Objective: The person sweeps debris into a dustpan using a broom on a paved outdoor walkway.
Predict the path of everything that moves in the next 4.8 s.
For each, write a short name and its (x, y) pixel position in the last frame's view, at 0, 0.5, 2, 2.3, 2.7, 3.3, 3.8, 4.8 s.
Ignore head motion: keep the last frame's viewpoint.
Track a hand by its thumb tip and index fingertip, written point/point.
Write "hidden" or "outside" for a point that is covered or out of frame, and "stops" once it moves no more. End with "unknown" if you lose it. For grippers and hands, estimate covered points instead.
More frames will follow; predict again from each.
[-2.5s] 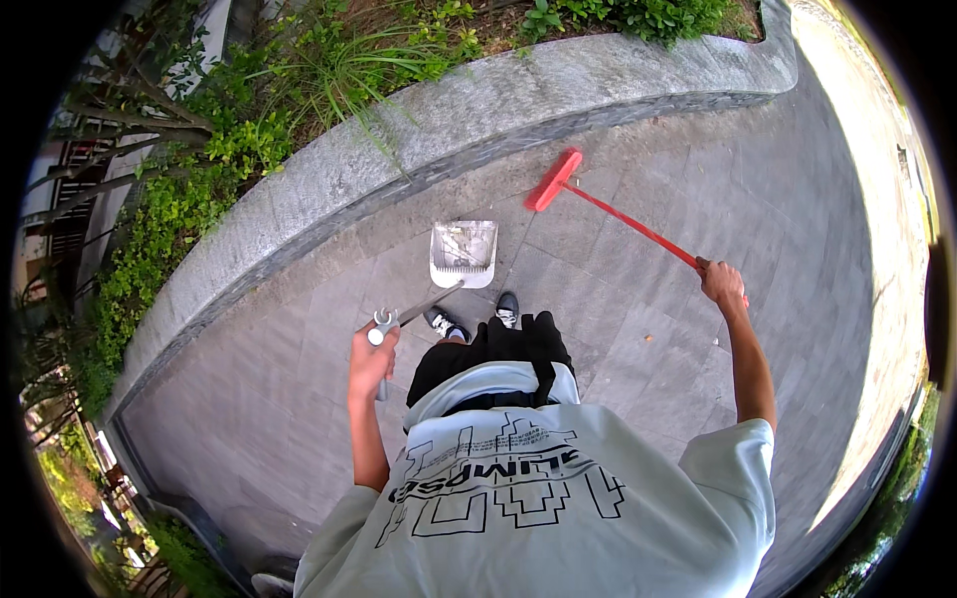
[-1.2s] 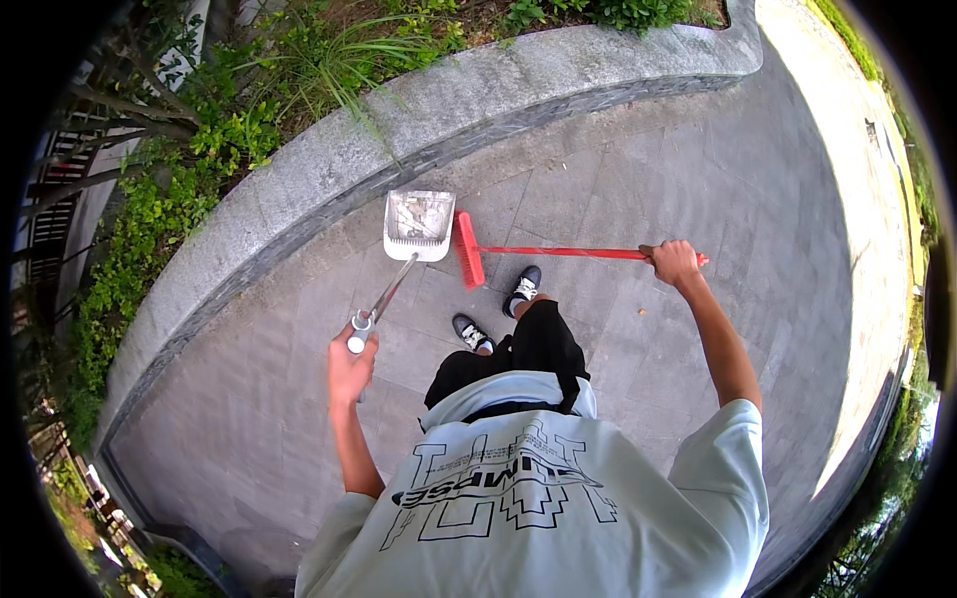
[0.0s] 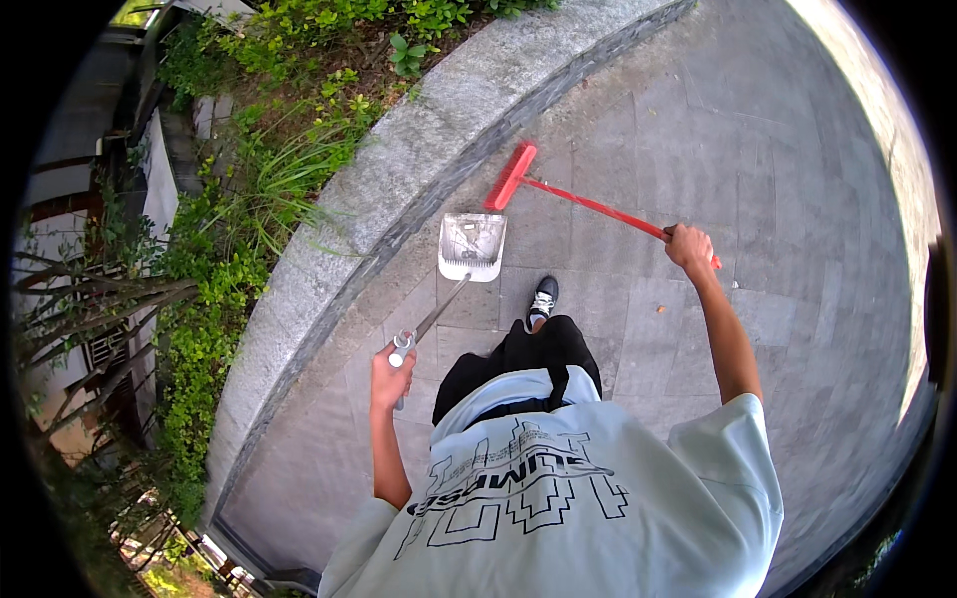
red broom: (591, 205) (629, 213) (535, 249) (563, 194) (516, 280) (624, 260) (583, 284) (663, 401)
white long-handled dustpan: (470, 253) (484, 237) (470, 219) (480, 226) (468, 224) (494, 226) (532, 227) (635, 329)
left hand: (413, 354)/(413, 343) (428, 316)/(429, 301) (474, 273)/(473, 268) (468, 269)/(471, 262) (467, 261)/(469, 258) (474, 270)/(480, 260) (503, 245)/(506, 240) (604, 341)/(610, 333)
right hand: (668, 238)/(667, 233) (718, 271)/(720, 265) (528, 334)/(536, 331) (550, 246)/(551, 251) (516, 357)/(520, 356) (607, 313)/(609, 312) (557, 352)/(562, 351) (634, 415)/(627, 412)

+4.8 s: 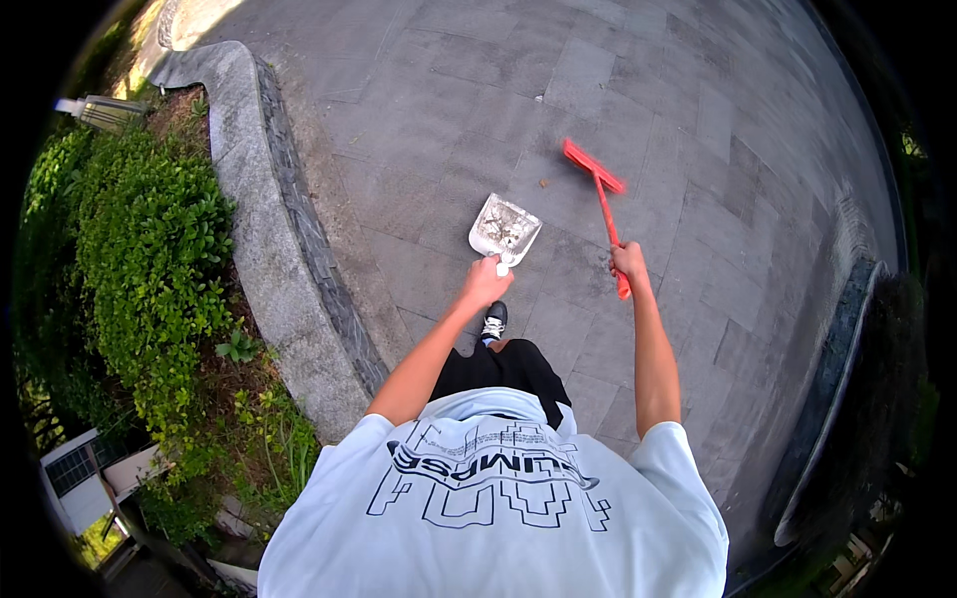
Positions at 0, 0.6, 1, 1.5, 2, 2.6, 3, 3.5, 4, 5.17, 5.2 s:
red broom: (606, 209) (577, 245) (560, 169) (462, 128) (467, 128) (396, 71) (350, 74) (318, 72) (303, 26) outside outside
white long-handled dustpan: (504, 233) (513, 208) (446, 175) (384, 144) (382, 144) (344, 133) (310, 148) (285, 128) (293, 68) hidden hidden
left hand: (506, 271)/(504, 260) (503, 236)/(498, 228) (446, 221)/(445, 219) (410, 161)/(407, 171) (408, 181)/(408, 185) (353, 168)/(357, 176) (328, 170)/(332, 175) (313, 128)/(296, 139) (322, 44)/(328, 44) outside outside
right hand: (612, 247)/(609, 253) (626, 302)/(622, 302) (597, 225)/(595, 225) (495, 165)/(500, 168) (550, 163)/(546, 161) (443, 76)/(444, 81) (391, 73)/(395, 79) (360, 69)/(363, 75) (332, 24)/(331, 30) outside outside

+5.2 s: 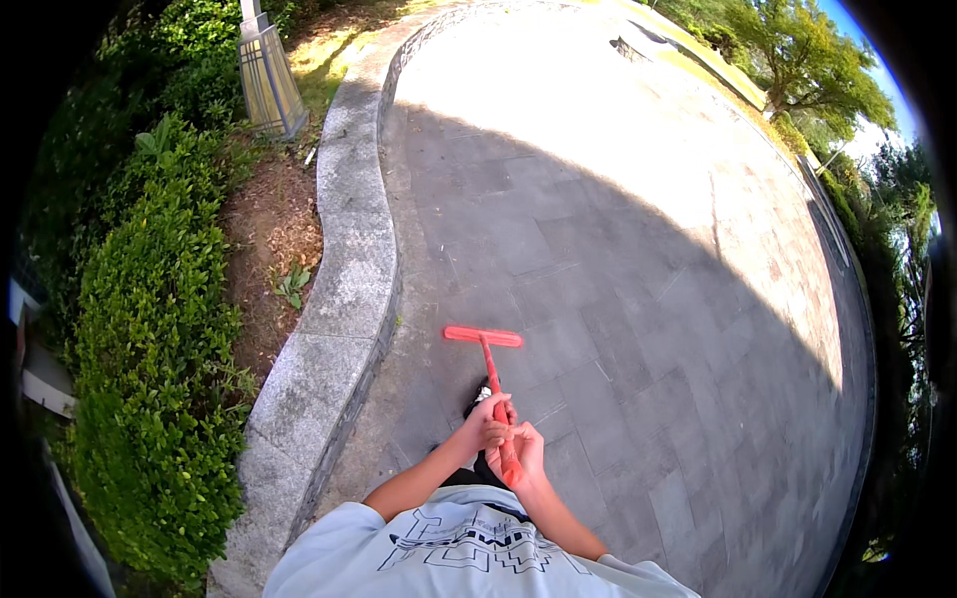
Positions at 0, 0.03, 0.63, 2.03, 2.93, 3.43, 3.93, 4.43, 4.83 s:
red broom: (492, 374) (488, 357) (492, 144) (522, 36) (532, 5) outside outside outside outside
left hand: (509, 394)/(506, 407) (505, 381)/(503, 393) (498, 169)/(506, 176) (523, 52)/(523, 54) (532, 10)/(534, 11) (536, 1)/(538, 2) outside outside outside
right hand: (514, 428)/(496, 417) (512, 412)/(495, 401) (509, 160)/(506, 158) (530, 28)/(529, 27) (537, 3)/(536, 1) outside outside outside outside

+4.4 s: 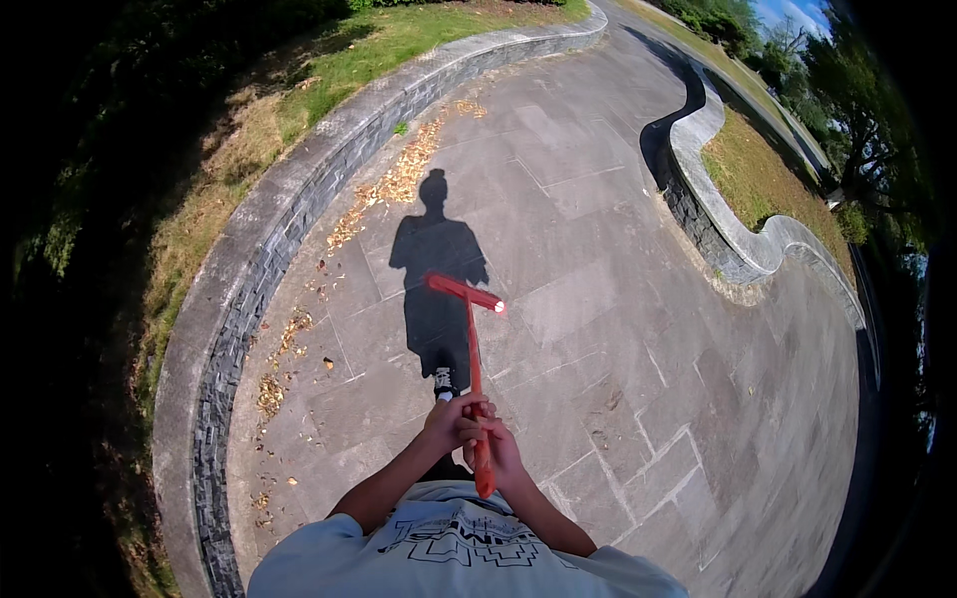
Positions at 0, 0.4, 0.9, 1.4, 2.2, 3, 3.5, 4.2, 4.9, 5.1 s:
red broom: (476, 362) (527, 173) (554, 104) (569, 66) (579, 34) (592, 33) (594, 38) (571, 16) stops
left hand: (482, 398)/(475, 407) (527, 196)/(526, 202) (549, 104)/(550, 104) (565, 66)/(563, 66) (574, 31)/(575, 32) (587, 31)/(586, 29) (587, 31)/(588, 31) (575, 14)/(575, 14) stops
right hand: (484, 420)/(475, 414) (527, 197)/(516, 200) (556, 115)/(546, 123) (560, 74)/(559, 75) (573, 40)/(571, 41) (587, 38)/(586, 39) (585, 41)/(584, 42) (571, 21)/(571, 21) stops

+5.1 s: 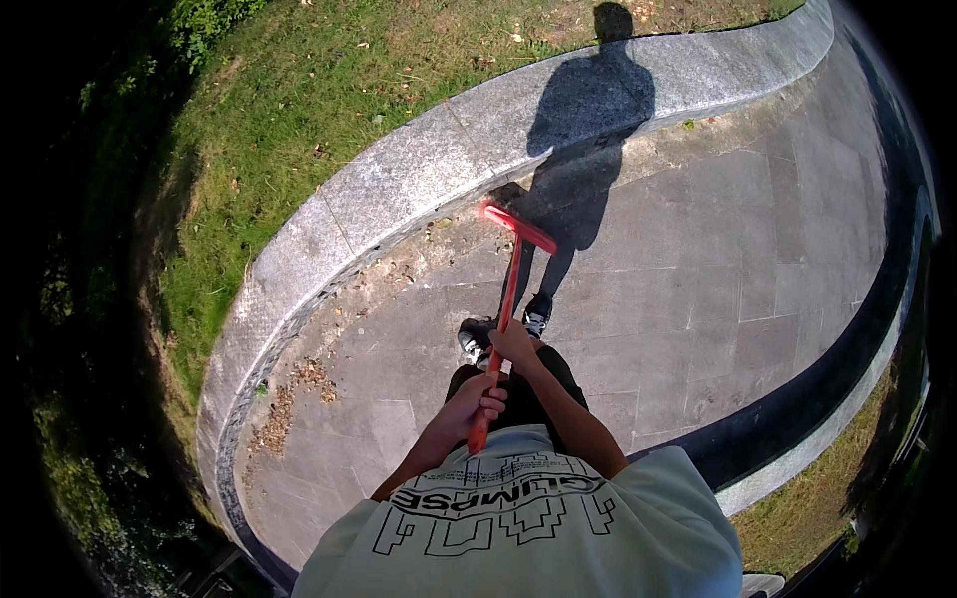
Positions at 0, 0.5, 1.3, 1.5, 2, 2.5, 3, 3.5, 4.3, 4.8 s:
red broom: (510, 296) (496, 277) (435, 362) (508, 342) (388, 391) (472, 392) (488, 398) (388, 420) (304, 394) (294, 404)
left hand: (496, 374)/(507, 379) (478, 330)/(486, 335) (424, 424)/(429, 430) (483, 388)/(485, 392) (375, 439)/(384, 440) (465, 457)/(466, 459) (470, 456)/(471, 457) (404, 487)/(406, 489) (295, 430)/(296, 429) (284, 443)/(285, 445)
right hand: (491, 331)/(496, 334) (494, 298)/(496, 303) (444, 377)/(446, 382) (508, 348)/(507, 351) (392, 399)/(396, 402) (483, 397)/(483, 401) (490, 398)/(491, 402) (410, 415)/(413, 420) (320, 404)/(326, 408) (318, 406)/(323, 409)

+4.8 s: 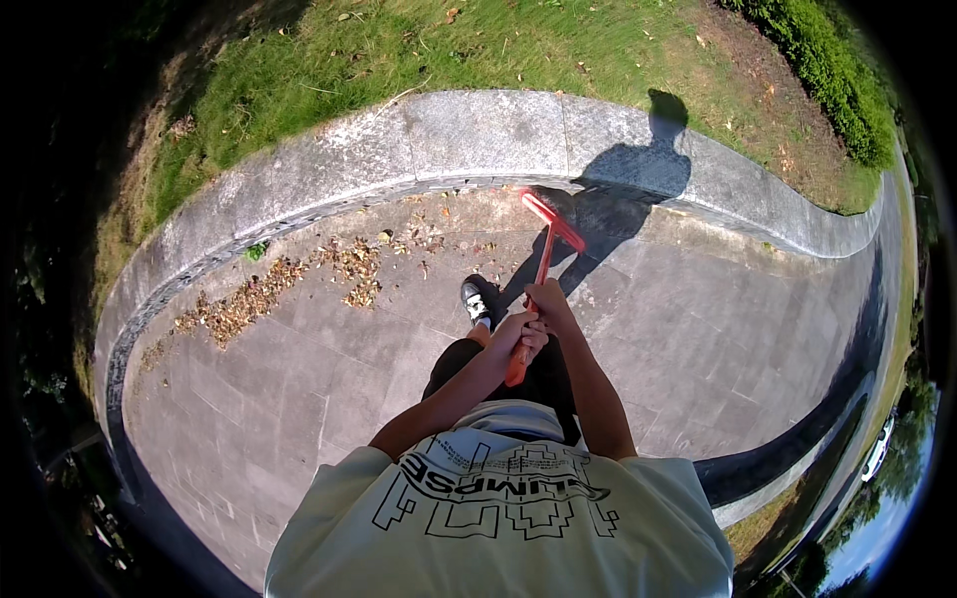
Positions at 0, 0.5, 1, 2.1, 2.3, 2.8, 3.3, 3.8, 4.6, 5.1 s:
red broom: (543, 268) (442, 273) (520, 334) (388, 324) (461, 342) (512, 371) (377, 381) (390, 348) (282, 331) (351, 260)
left hand: (538, 315)/(537, 319) (437, 327)/(444, 328) (509, 386)/(510, 394) (402, 400)/(397, 402) (454, 410)/(446, 413) (484, 405)/(484, 407) (377, 429)/(375, 433) (361, 383)/(361, 387) (271, 388)/(273, 392) (320, 292)/(326, 293)
right hand: (529, 289)/(529, 296) (425, 300)/(434, 308) (503, 346)/(505, 352) (403, 346)/(406, 350) (463, 354)/(464, 359) (493, 373)/(491, 377) (374, 382)/(378, 385) (388, 353)/(388, 358) (306, 341)/(308, 348) (355, 273)/(356, 282)

